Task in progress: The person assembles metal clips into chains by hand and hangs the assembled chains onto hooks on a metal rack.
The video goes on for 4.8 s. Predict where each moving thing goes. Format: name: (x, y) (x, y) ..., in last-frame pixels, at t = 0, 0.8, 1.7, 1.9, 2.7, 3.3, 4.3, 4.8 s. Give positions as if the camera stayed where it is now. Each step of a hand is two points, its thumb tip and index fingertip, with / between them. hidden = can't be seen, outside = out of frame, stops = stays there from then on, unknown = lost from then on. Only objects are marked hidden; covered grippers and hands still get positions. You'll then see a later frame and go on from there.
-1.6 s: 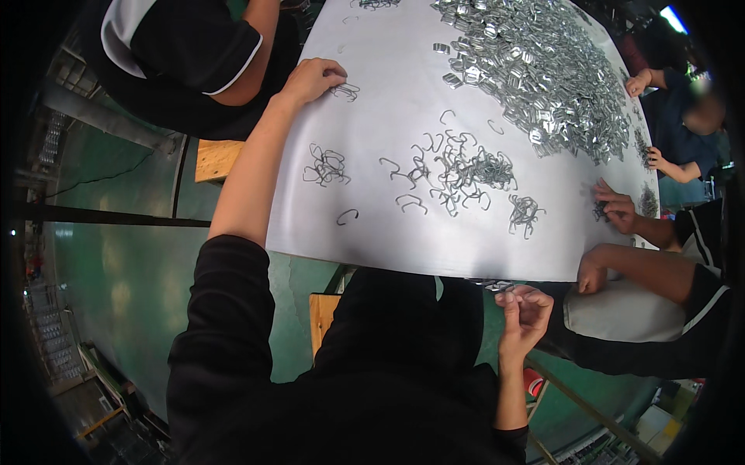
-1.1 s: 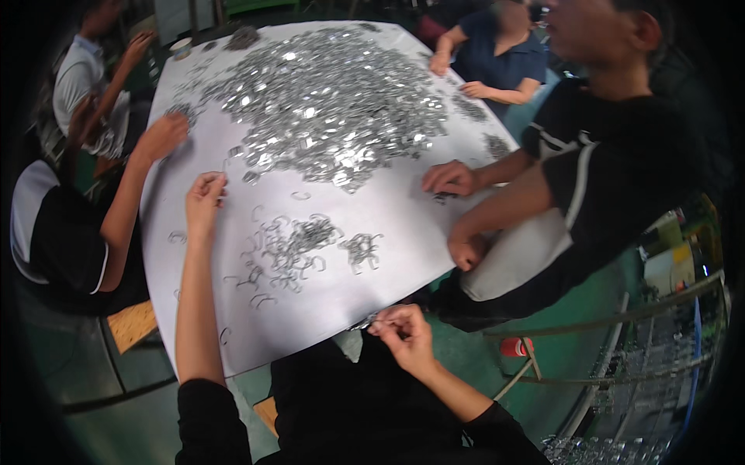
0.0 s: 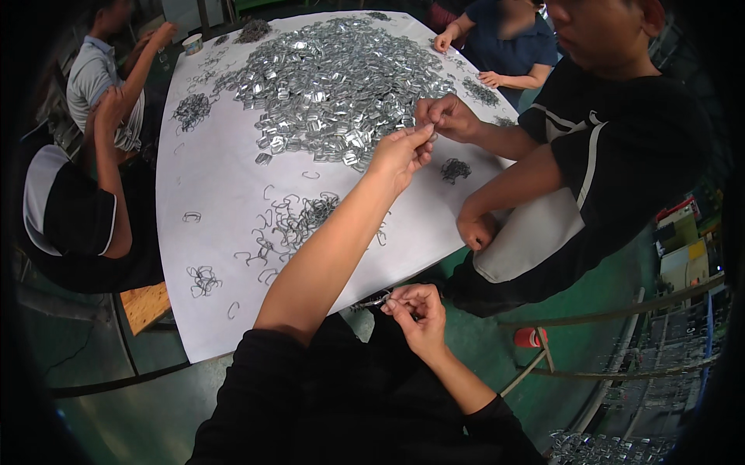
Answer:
chain of metal clips and hooks: (370, 301) (389, 298) (399, 294) (397, 295) hidden hidden hidden hidden
tangled bunch of wire hooks: (317, 212) (317, 212) (317, 212) (317, 212) (317, 212) (314, 199) stops
left hand: (427, 126)/(431, 131) (351, 162)/(345, 150) (390, 288)/(400, 273) (391, 289)/(400, 268) (385, 304)/(395, 296) stops
right hand: (392, 304)/(405, 297) (404, 305)/(417, 297) (408, 302)/(421, 296) (408, 301)/(419, 297) (369, 230)/(368, 221) (327, 180)/(318, 172) (347, 232)/(344, 225) (328, 184)/(330, 175)

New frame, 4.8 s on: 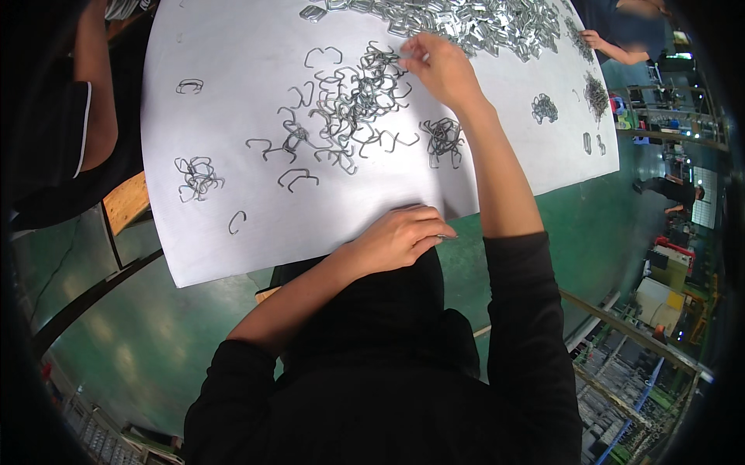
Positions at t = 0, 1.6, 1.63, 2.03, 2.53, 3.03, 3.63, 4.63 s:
chain of metal clips and hooks: hidden (466, 236) (467, 234) (478, 231) (477, 233) (439, 236) (428, 250) (478, 246)
flat silver metal clip: hidden hidden hidden hidden (493, 201) (480, 234) (459, 243) (498, 247)
left hand: (438, 243)/(450, 236) (456, 207)/(470, 195) (456, 180)/(468, 167) (461, 50)/(454, 38) (483, 201)/(483, 190) (466, 241)/(472, 232) (448, 249)/(454, 241) (459, 138)/(469, 122)
right hand: (400, 67)/(404, 56) (486, 246)/(484, 243) (488, 247)/(486, 243) (496, 248)/(494, 244) (490, 239)/(488, 234) (480, 242)/(479, 244) (408, 99)/(406, 92) (507, 264)/(529, 267)

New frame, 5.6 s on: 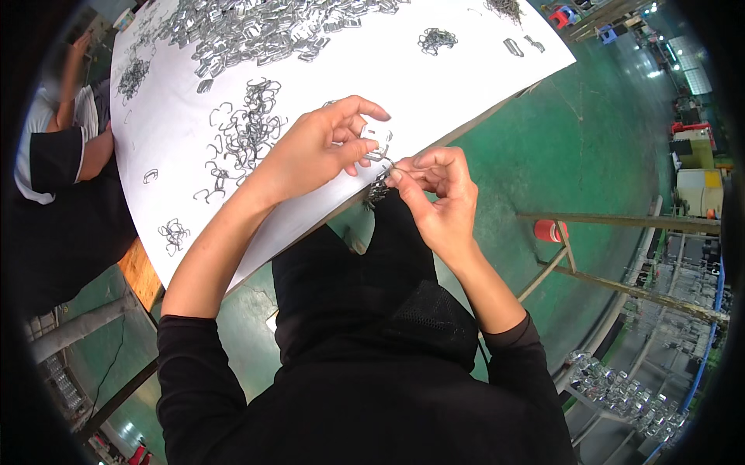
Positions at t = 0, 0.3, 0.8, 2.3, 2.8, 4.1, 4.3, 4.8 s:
chain of metal clips and hooks: (377, 188) (380, 189) (388, 180) (361, 211) (359, 213) stops
flat silver metal clip: (376, 139) (385, 156) (395, 167) (378, 206) hidden hidden hidden hidden
left hand: (373, 147)/(389, 127) (379, 170)/(404, 134) (388, 178)/(394, 159) (383, 210)/(381, 202) (381, 215)/(382, 202) (376, 215)/(376, 199) stops
right hand: (399, 175)/(416, 162) (399, 182)/(414, 170) (395, 189)/(410, 179) (296, 144)/(285, 127) (266, 135)/(255, 135) (236, 120)/(229, 118) stops

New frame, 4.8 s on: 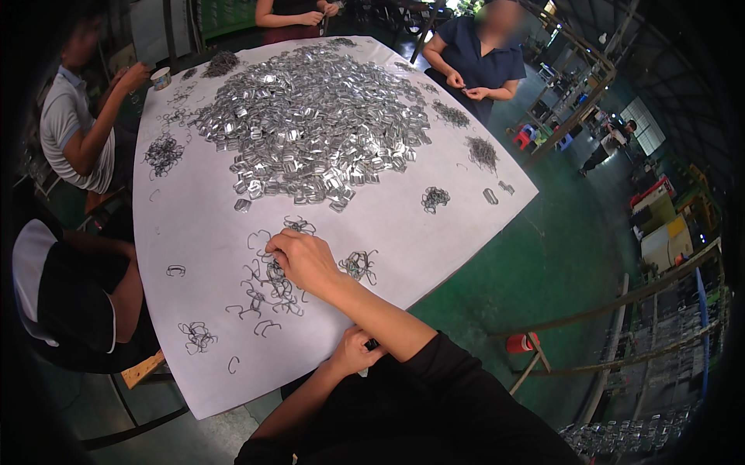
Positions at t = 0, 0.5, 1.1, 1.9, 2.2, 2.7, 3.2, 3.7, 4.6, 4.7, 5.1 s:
chain of metal clips and hooks: (371, 344) (369, 345) (371, 344) hidden hidden hidden (388, 340) stops
tangled bunch of wire hooks: hidden hidden hidden hidden hidden hidden (292, 235) (279, 231) (259, 273) stops
left hand: (386, 345)/(388, 333) (384, 344)/(387, 332) (385, 345)/(388, 331) (372, 343)/(370, 339) (373, 344)/(368, 341) (385, 343)/(385, 334) (401, 342)/(400, 337) stops
right hand: (280, 253)/(273, 250) (275, 251)/(270, 248) (274, 251)/(270, 244) (263, 255)/(262, 253) (266, 251)/(265, 248) (278, 236)/(276, 232) (303, 238)/(301, 224) (298, 225)/(293, 223) (276, 236)/(280, 234) (274, 239)/(277, 237) (284, 229)/(283, 226)

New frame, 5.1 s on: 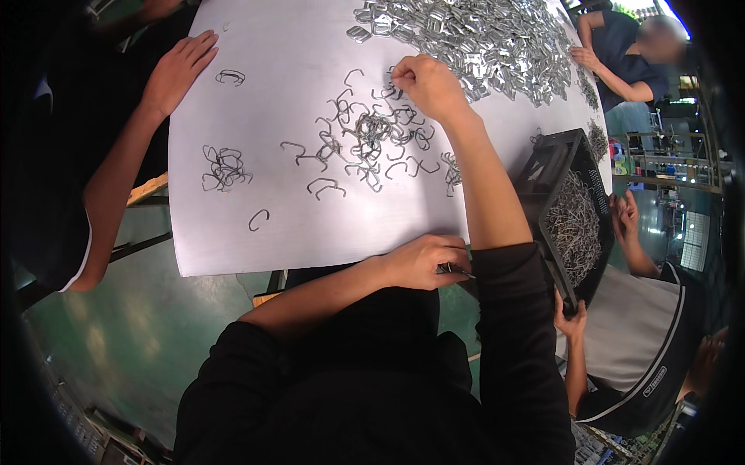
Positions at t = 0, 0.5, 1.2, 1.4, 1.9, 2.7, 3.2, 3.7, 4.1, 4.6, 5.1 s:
tangled bunch of wire hooks: (372, 127) (372, 127) (372, 127) (372, 127) (372, 127) (372, 127) (368, 118) (418, 90) (414, 100) (393, 115) (393, 115)
left hand: (459, 279)/(465, 271) (461, 278)/(463, 273) (455, 276)/(464, 270) (457, 281)/(466, 274) (459, 283)/(463, 277) (452, 276)/(454, 270) (451, 274)/(461, 265) (454, 274)/(455, 269) (452, 273)/(454, 268) (434, 275)/(443, 264) (434, 270)/(445, 263)
right hand: (395, 85)/(396, 80) (416, 90)/(418, 88) (380, 101)/(380, 84) (376, 125)/(390, 91) (441, 102)/(444, 96) (398, 105)/(398, 103) (361, 156)/(348, 134) (413, 92)/(408, 81) (414, 84)/(403, 71) (372, 109)/(366, 102) (383, 79)/(376, 66)

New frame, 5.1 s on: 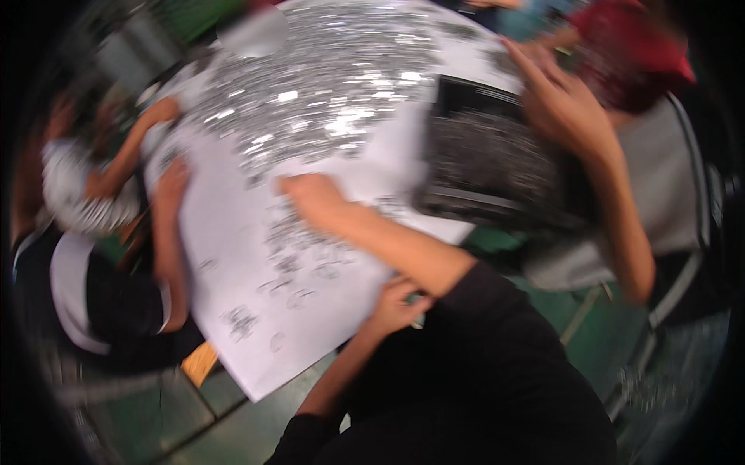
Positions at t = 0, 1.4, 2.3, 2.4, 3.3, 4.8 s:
chain of metal clips and hooks: hidden (444, 270) (426, 290) (427, 290) (426, 292) (440, 292)
left hand: (430, 300)/(433, 289) (462, 277)/(457, 272) (442, 294)/(442, 287) (443, 294)/(443, 287) (442, 291)/(441, 284) (450, 297)/(450, 292)
right hand: (297, 198)/(288, 193) (317, 179)/(310, 175) (303, 197)/(309, 191) (303, 196)/(310, 190) (300, 191)/(299, 188) (333, 192)/(334, 187)

